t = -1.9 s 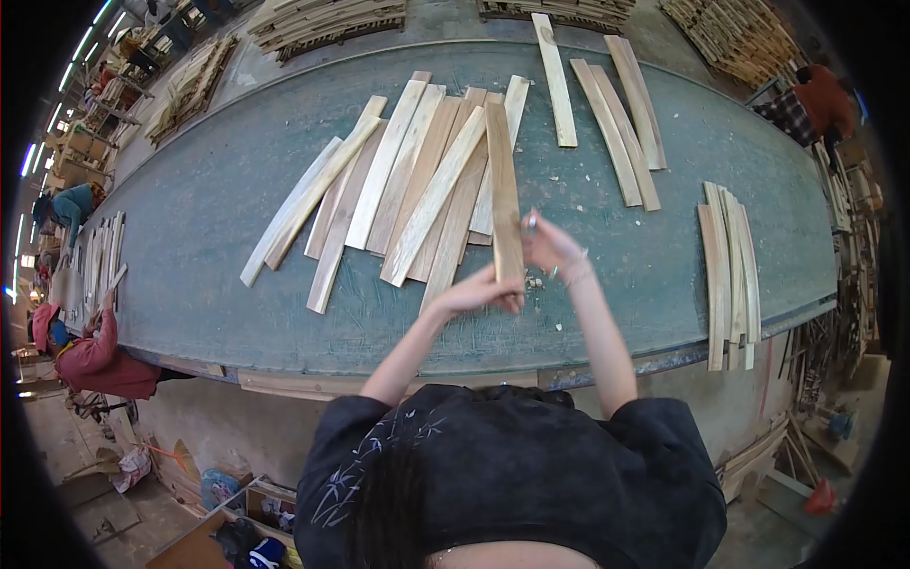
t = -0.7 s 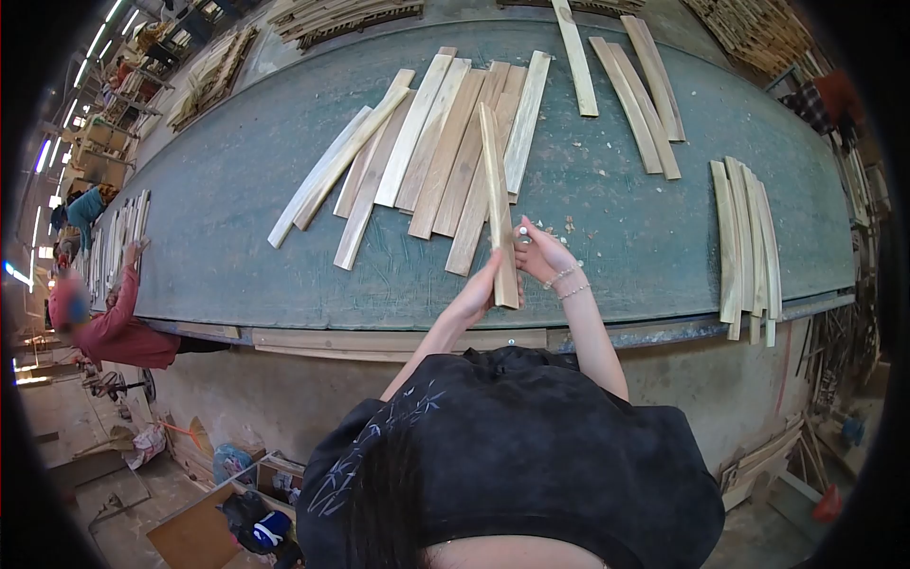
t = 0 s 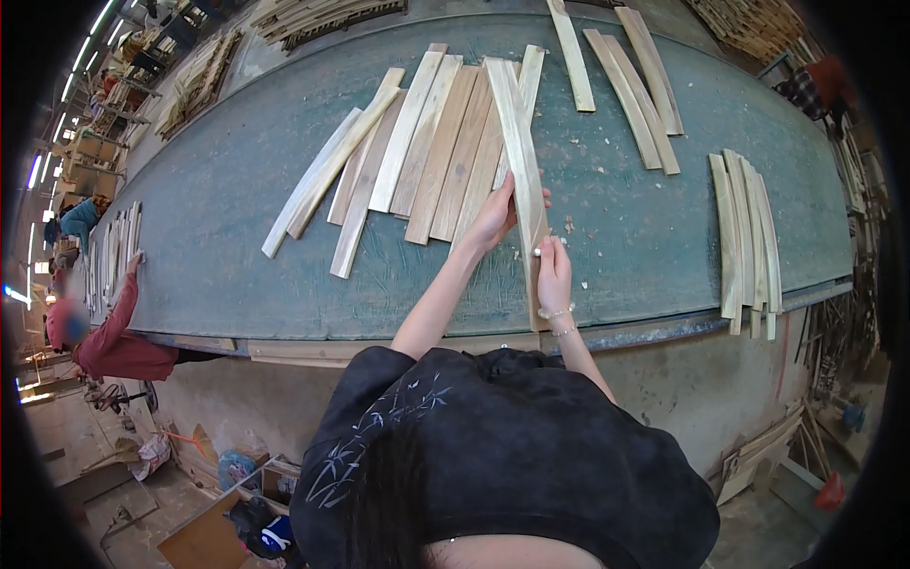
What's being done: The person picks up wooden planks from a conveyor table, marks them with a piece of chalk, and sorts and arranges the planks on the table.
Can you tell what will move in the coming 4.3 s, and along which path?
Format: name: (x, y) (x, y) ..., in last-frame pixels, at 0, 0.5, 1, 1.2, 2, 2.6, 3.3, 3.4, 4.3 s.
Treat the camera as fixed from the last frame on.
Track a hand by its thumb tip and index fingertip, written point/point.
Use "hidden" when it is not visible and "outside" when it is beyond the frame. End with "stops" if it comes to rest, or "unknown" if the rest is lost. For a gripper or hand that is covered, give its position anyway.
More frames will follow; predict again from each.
white chalk piece: (537, 252) (551, 283) (569, 307) (563, 306) hidden hidden hidden hidden hidden
pale wooden plank: (523, 185) (531, 149) (532, 121) (531, 137) (648, 95) stops
cream plank with dark knot: (573, 51) (573, 51) (573, 51) (573, 51) (571, 45) (570, 68) (542, 97) (541, 98) (337, 130)
yellowish wooden plank: (344, 159) (344, 159) (344, 159) (344, 159) (344, 159) (344, 159) (344, 159) (344, 159) (239, 185)
white wooden plank: (310, 181) (310, 181) (310, 181) (310, 181) (310, 181) (310, 181) (310, 181) (310, 181) (230, 193)
left hand: (508, 172)/(540, 175) (493, 124)/(553, 119) (486, 96)/(531, 101) (493, 123)/(525, 114) (441, 155)/(447, 140) (235, 84)/(275, 28) (221, 196)/(226, 189) (222, 198)/(227, 190) (224, 243)/(212, 239)
right hand: (549, 238)/(539, 253) (565, 265)/(550, 284) (584, 280)/(561, 310) (577, 281)/(558, 310) (580, 76)/(585, 85) (569, 106)/(579, 116) (541, 126)/(551, 135) (537, 130)/(548, 137) (316, 136)/(325, 146)

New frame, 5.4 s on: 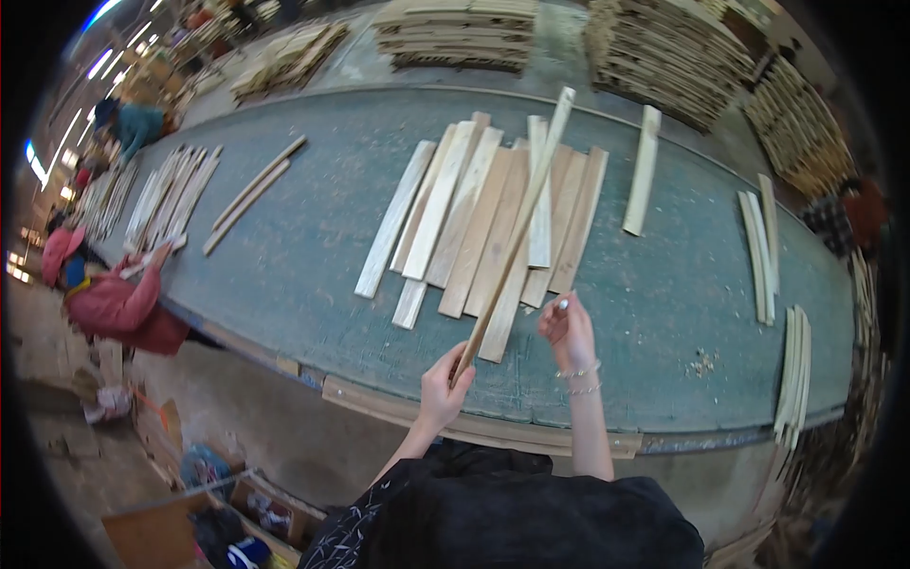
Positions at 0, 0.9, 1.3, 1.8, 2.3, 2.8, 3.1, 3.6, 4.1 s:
white chalk piece: (563, 303) (671, 393) (700, 389) (731, 383) (591, 328) (620, 360) (619, 377) (619, 372) hidden
yellowish wooden plank: (518, 232) (669, 387) (699, 404) (782, 409) stops
whitish wooden plank: (539, 199) (539, 199) (539, 199) (561, 214) (561, 300) (567, 309) (568, 311) (569, 320) (574, 327)
left hand: (472, 367)/(464, 345) (630, 434)/(609, 418) (621, 351)/(594, 336) (578, 274)/(577, 272) (561, 367)/(576, 370) (560, 377)/(576, 373) (552, 368)/(574, 378) (557, 376)/(584, 381) (583, 400)/(575, 389)
right hand: (574, 300)/(560, 308) (680, 386)/(669, 393) (700, 405)/(691, 406) (737, 379)/(730, 377) (597, 319)/(586, 332) (624, 353)/(616, 364) (626, 368)/(617, 379) (627, 368)/(623, 371) (578, 338)/(583, 337)

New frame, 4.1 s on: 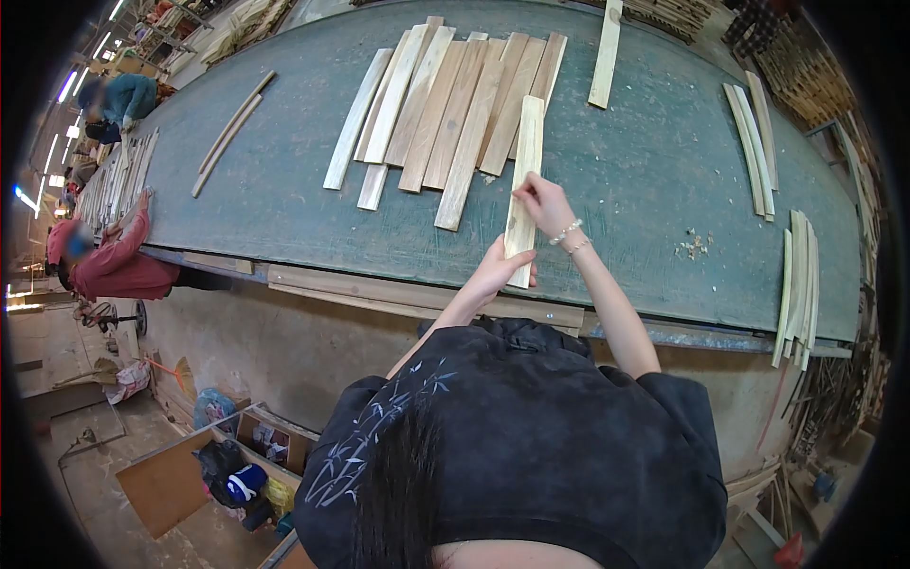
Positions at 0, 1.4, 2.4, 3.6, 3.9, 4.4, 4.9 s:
white chalk piece: hidden (515, 204) (490, 203) hidden hidden hidden hidden
whitish wooden plank: (526, 185) (781, 278) stops
light brown wooden plank: (471, 144) (494, 195) (755, 282) stops
brown knotted wooden plank: (454, 114) (454, 114) (489, 182) (490, 245) stops
left hand: (534, 251)/(528, 243) (497, 253)/(511, 289) (476, 239)/(494, 242) (417, 259)/(429, 252) (417, 259)/(427, 251) (415, 251)/(428, 246) (425, 260)/(437, 251)
right hand: (524, 188)/(531, 187) (523, 195)/(512, 212) (491, 193)/(490, 208) (578, 197)/(584, 203) (578, 194)/(583, 196) (584, 246)/(589, 248) (574, 203)/(580, 207)

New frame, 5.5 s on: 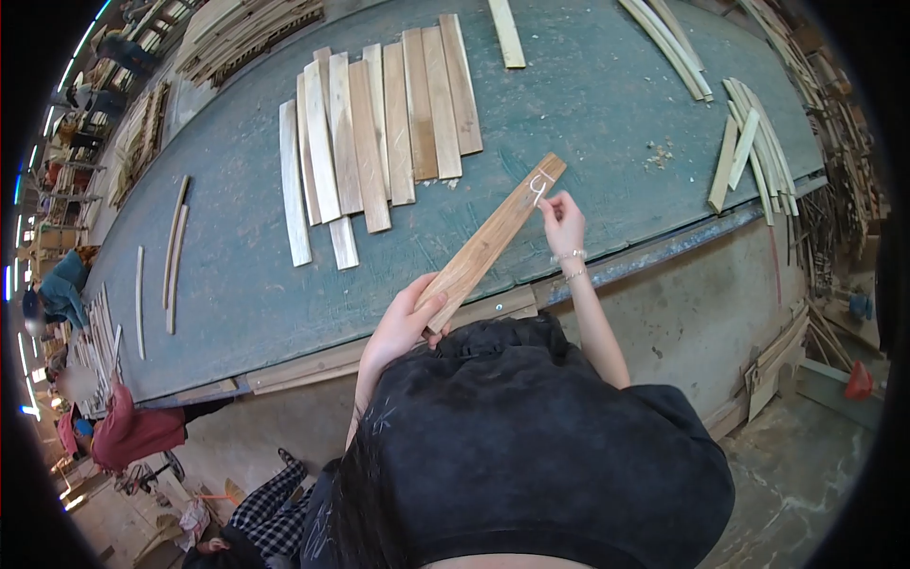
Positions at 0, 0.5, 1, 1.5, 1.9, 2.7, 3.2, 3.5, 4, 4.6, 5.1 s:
white chalk piece: (539, 202) (522, 217) (525, 102) (493, 76) (480, 171) (549, 202) (541, 216) (532, 244) (551, 264) (568, 282) (563, 288)
brown knotted wooden plank: (492, 240) (513, 184) (517, 69) (484, 14) stops
brown plank with pale edge: (441, 102) (441, 102) (441, 102) (439, 90) (465, 135) (534, 143) (531, 182) (524, 208) (586, 201) (581, 205) (579, 212)
tan wooden plank: (461, 83) (461, 83) (461, 83) (461, 83) (461, 83) (438, 95) (443, 184) (448, 199) (451, 184) (439, 197) (418, 227)
left hand: (446, 295)/(450, 281) (511, 279)/(502, 265) (487, 160)/(449, 129) (443, 138)/(454, 139) (466, 211)/(473, 219) (451, 170)/(433, 147) (416, 266)/(438, 253) (461, 271)/(455, 244) (477, 286)/(446, 244) (439, 297)/(414, 249) (397, 292)/(423, 282)
right hand: (544, 201)/(550, 209) (527, 206)/(524, 214) (530, 96)/(528, 107) (495, 68)/(490, 80) (482, 161)/(474, 176) (556, 194)/(543, 205) (547, 209)/(535, 219) (539, 238)/(525, 246) (532, 273)/(548, 272) (574, 275)/(563, 277) (568, 280)/(557, 289)

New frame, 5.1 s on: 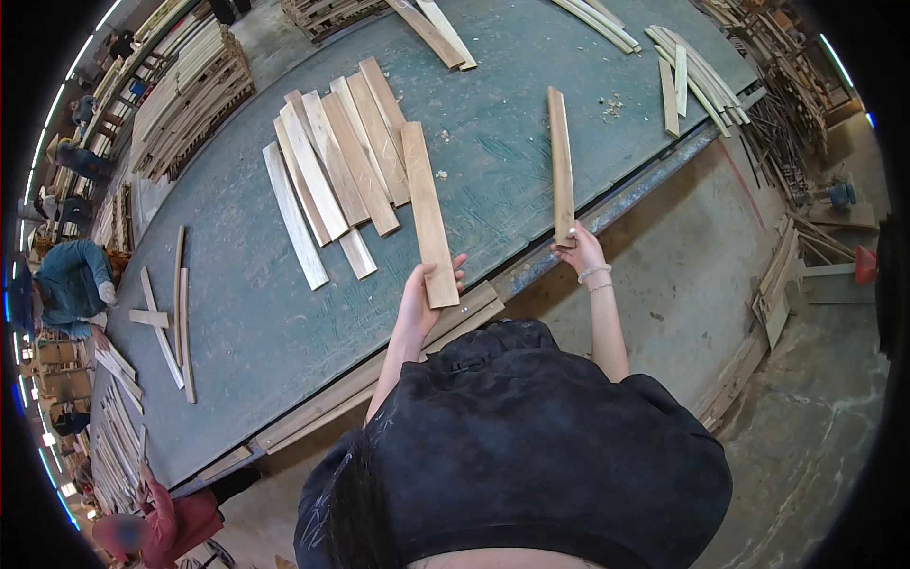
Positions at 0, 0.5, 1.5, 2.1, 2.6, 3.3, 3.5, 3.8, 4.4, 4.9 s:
white chalk piece: (572, 232) hidden hidden (666, 133) hidden hidden hidden hidden (574, 113) (625, 116)
brown plank with pale edge: (562, 166) (576, 168) (651, 107) (672, 66) stops
tan wooden plank: (428, 213) (416, 222) (455, 142) (649, 76) (629, 136) (615, 139) (618, 136) (611, 136) (606, 141) (572, 111)
left hand: (430, 262)/(450, 252) (430, 266)/(447, 260) (458, 211)/(490, 226) (643, 119)/(665, 138) (656, 191)/(629, 181) (645, 195)/(620, 184) (643, 205)/(614, 189) (631, 207)/(604, 189) (631, 212)/(604, 192) (611, 175)/(582, 156)
right hand: (574, 223)/(566, 235) (584, 230)/(577, 229) (697, 161)/(686, 166) (668, 126)/(665, 136) (627, 120)/(626, 121) (553, 95)/(556, 95) (541, 113)/(540, 112) (563, 83)/(568, 86) (575, 115)/(580, 117) (626, 114)/(632, 124)

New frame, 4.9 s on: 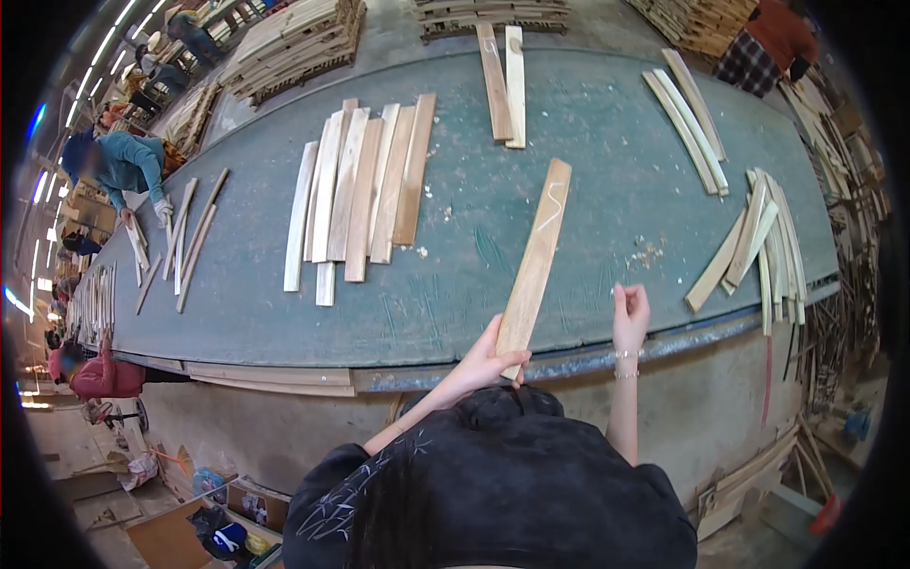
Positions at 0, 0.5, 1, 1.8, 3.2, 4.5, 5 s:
white chalk piece: (617, 287) (590, 216) (572, 225) (515, 242) (257, 276) (333, 294) (316, 293)
brown knotted wooden plank: (495, 81) (495, 81) (492, 77) (457, 89) stops
tan wooden plank: (536, 265) (527, 64) (533, 73) stops
wooden plank with stained end: (414, 169) (414, 169) (414, 169) (418, 157) (259, 274) (263, 147) (253, 141)
left hand: (528, 356)/(520, 318) (539, 99)/(526, 88) (509, 119)/(483, 110) (427, 181)/(412, 159) (229, 300)/(248, 295) (245, 204)/(240, 194) (219, 219)/(213, 208)
right hand: (619, 286)/(621, 300) (597, 211)/(599, 223) (576, 220)/(580, 231) (522, 235)/(524, 248) (257, 271)/(258, 278) (332, 289)/(337, 297) (316, 289)/(320, 295)

